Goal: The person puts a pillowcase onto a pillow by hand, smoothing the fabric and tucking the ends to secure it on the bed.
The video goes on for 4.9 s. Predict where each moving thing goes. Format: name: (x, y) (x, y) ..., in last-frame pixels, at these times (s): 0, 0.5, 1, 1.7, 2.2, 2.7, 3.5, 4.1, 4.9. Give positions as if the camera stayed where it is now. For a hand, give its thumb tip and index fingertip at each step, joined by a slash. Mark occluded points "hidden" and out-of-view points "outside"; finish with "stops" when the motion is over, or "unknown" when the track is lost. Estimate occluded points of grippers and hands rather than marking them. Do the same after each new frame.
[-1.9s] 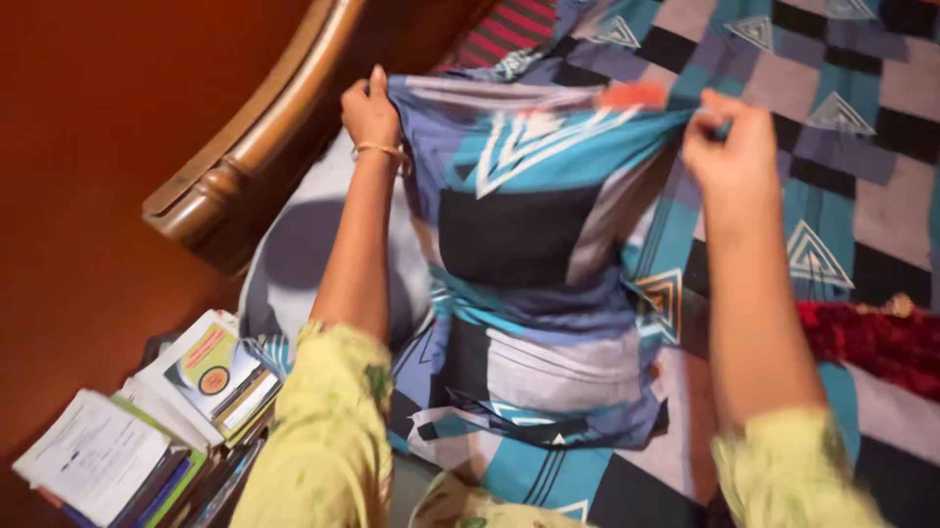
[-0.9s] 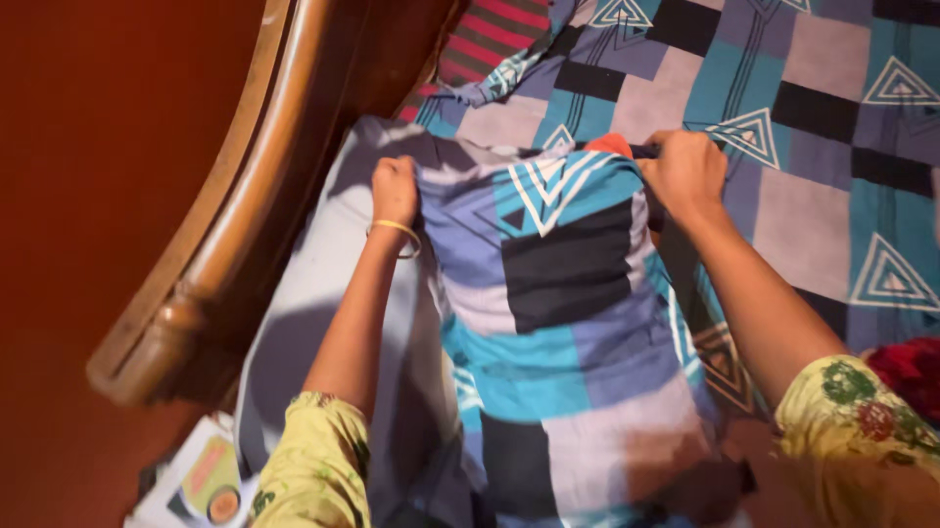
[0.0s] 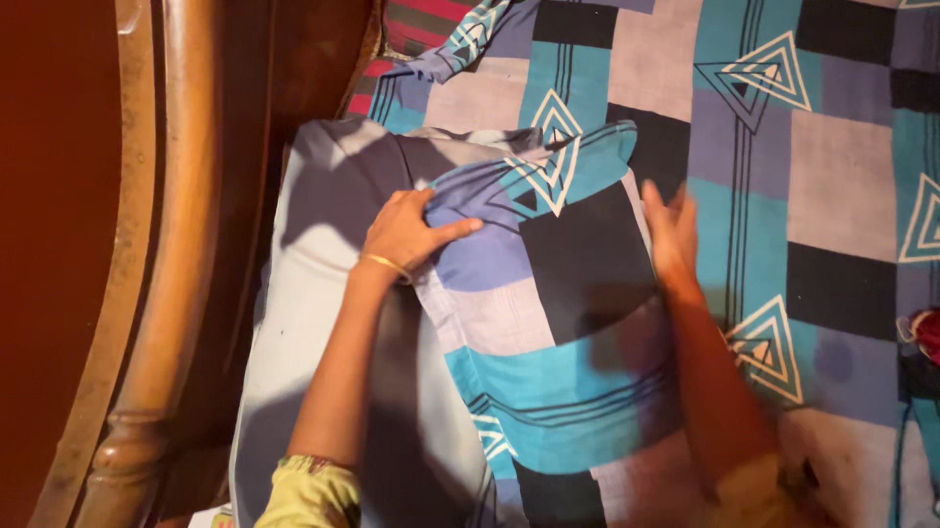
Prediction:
pillow in teal, purple and black patterned pillowcase: (573, 349) (576, 353) (622, 386) (708, 509) (712, 443) (703, 434) (714, 441) (718, 445) (731, 447)
left hand: (474, 222)/(431, 192) (498, 351)/(441, 312) (603, 514)/(532, 466) (562, 452)/(540, 424) (503, 345)/(507, 344) (530, 338)/(523, 337) (511, 306)/(508, 292) (526, 397)/(517, 384) (558, 343)/(547, 329)
right hand: (643, 191)/(686, 178) (727, 428)/(735, 415) (779, 507)/(774, 483) (823, 415)/(818, 402) (570, 324)/(563, 290) (583, 328)/(590, 332) (617, 333)/(642, 348) (493, 404)/(496, 383) (522, 368)/(533, 359)

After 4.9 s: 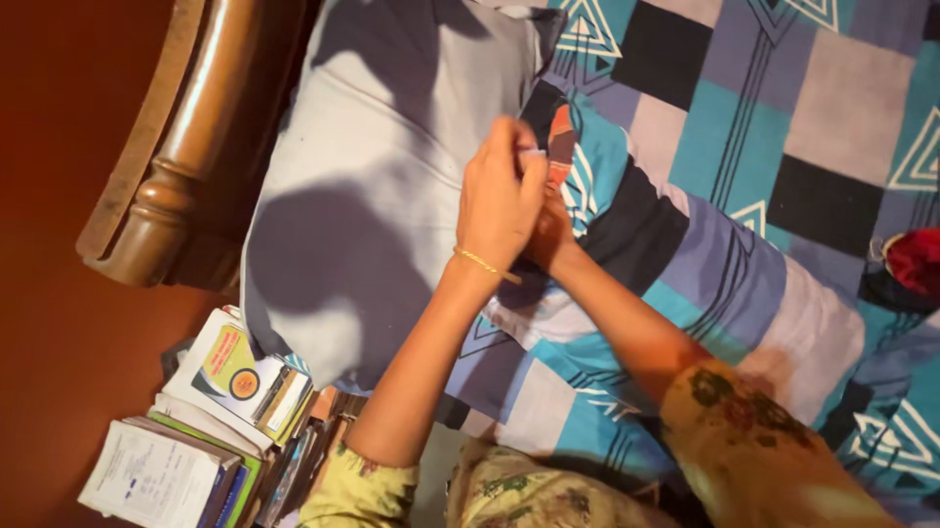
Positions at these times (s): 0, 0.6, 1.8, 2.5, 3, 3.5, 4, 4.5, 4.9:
pillow in teal, purple and black patterned pillowcase: (676, 286) (653, 286) (662, 278) (655, 290) (654, 285) (654, 289) (653, 295) (648, 291) (651, 286)
left hand: (531, 155)/(523, 144) (545, 209)/(523, 207) (573, 218)/(565, 178) (553, 228)/(518, 221) (511, 177)/(503, 191) (507, 172)/(497, 171) (545, 187)/(534, 169) (531, 138)/(520, 142) (540, 146)/(549, 119)
right hand: (502, 229)/(514, 222) (552, 157)/(564, 153) (562, 149)/(567, 150) (621, 104)/(645, 105) (586, 130)/(585, 91) (575, 174)/(570, 158) (603, 186)/(591, 175) (595, 193)/(583, 185) (570, 210)/(553, 177)

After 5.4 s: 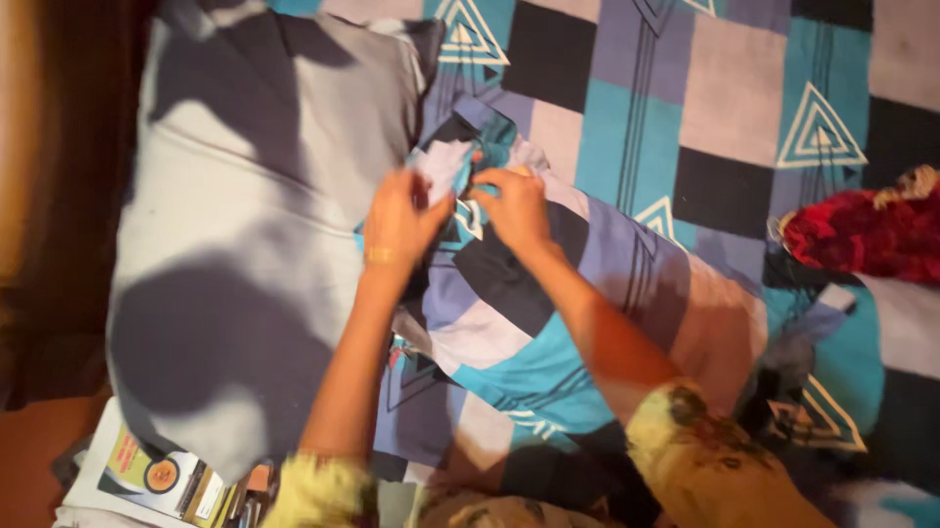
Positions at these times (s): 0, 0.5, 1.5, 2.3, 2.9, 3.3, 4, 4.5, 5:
pillow in teal, purple and black patterned pillowcase: (580, 301) (570, 292) (576, 312) (586, 355) (704, 448) (620, 294) (515, 91) outside outside
left hand: (451, 198)/(421, 193) (409, 275)/(384, 268) (525, 318)/(486, 258) (542, 440)/(595, 425) outside/(813, 504) (527, 231)/(474, 234) outside/(409, 10) outside outside
right hand: (478, 196)/(478, 180) (489, 92)/(490, 92) (624, 282)/(651, 250) (702, 428)/(713, 429) (901, 462)/(888, 465) (699, 361)/(709, 339) (669, 105)/(653, 89) outside outside

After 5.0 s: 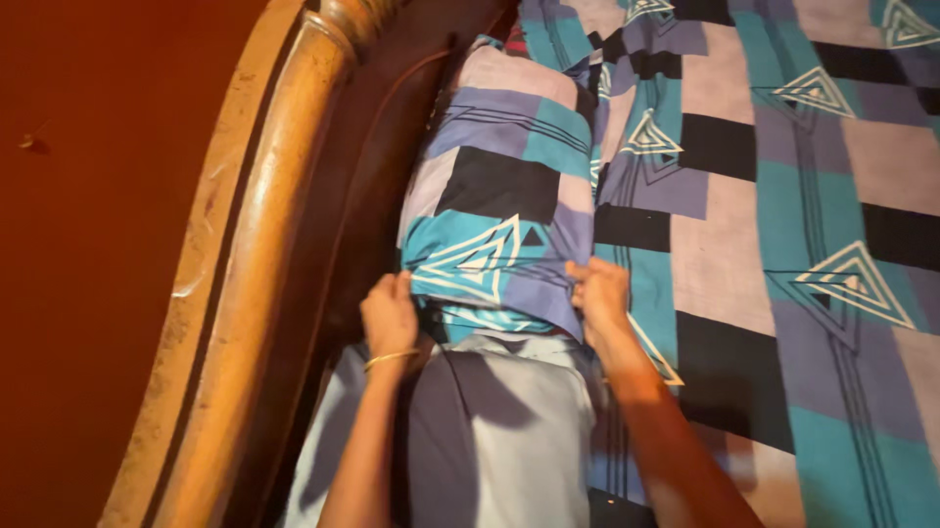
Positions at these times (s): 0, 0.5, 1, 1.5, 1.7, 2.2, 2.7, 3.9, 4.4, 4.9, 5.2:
pillow in teal, purple and black patterned pillowcase: (502, 191) (517, 227) (542, 253) (542, 253) (542, 253) (542, 253) (542, 253) (542, 253) (542, 253) (516, 242) (502, 213)
left hand: (407, 276)/(399, 293) (450, 367)/(409, 325) outside outside outside outside (598, 386)/(549, 325) (559, 365)/(531, 312) (559, 378)/(527, 324) (483, 302)/(419, 273) (442, 239)/(416, 260)
right hand: (579, 264)/(584, 270) (606, 394)/(605, 373) outside outside outside outside (714, 399)/(735, 328) (617, 306)/(641, 270) (612, 301)/(637, 263) (597, 288)/(630, 260) (532, 223)/(555, 230)

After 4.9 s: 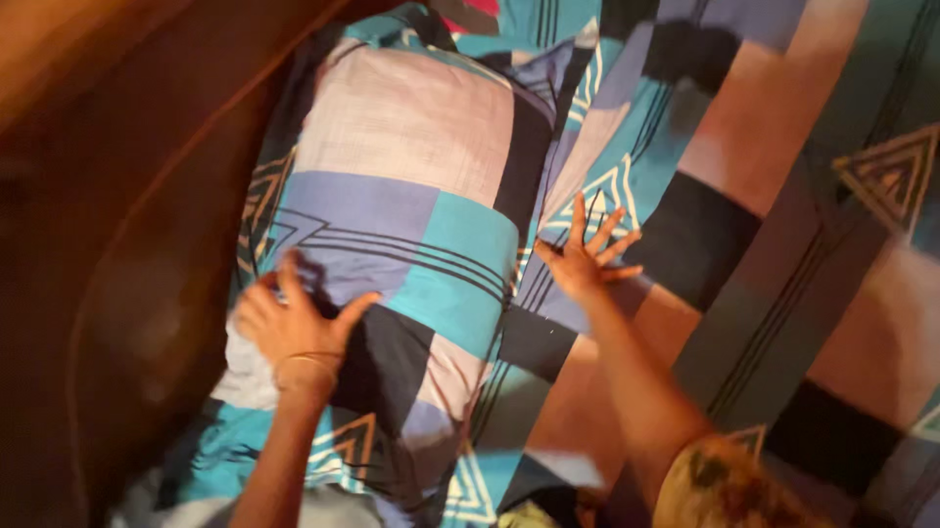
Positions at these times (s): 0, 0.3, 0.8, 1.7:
pillow in teal, purple and black patterned pillowcase: (397, 257) (386, 196) (705, 199) (774, 167)
left hand: (371, 305)/(290, 268) (315, 218)/(286, 245) (603, 218)/(554, 219) (315, 147)/(306, 136)
right hand: (531, 247)/(579, 207) (437, 194)/(479, 181) (837, 204)/(851, 164) (467, 29)/(550, 3)

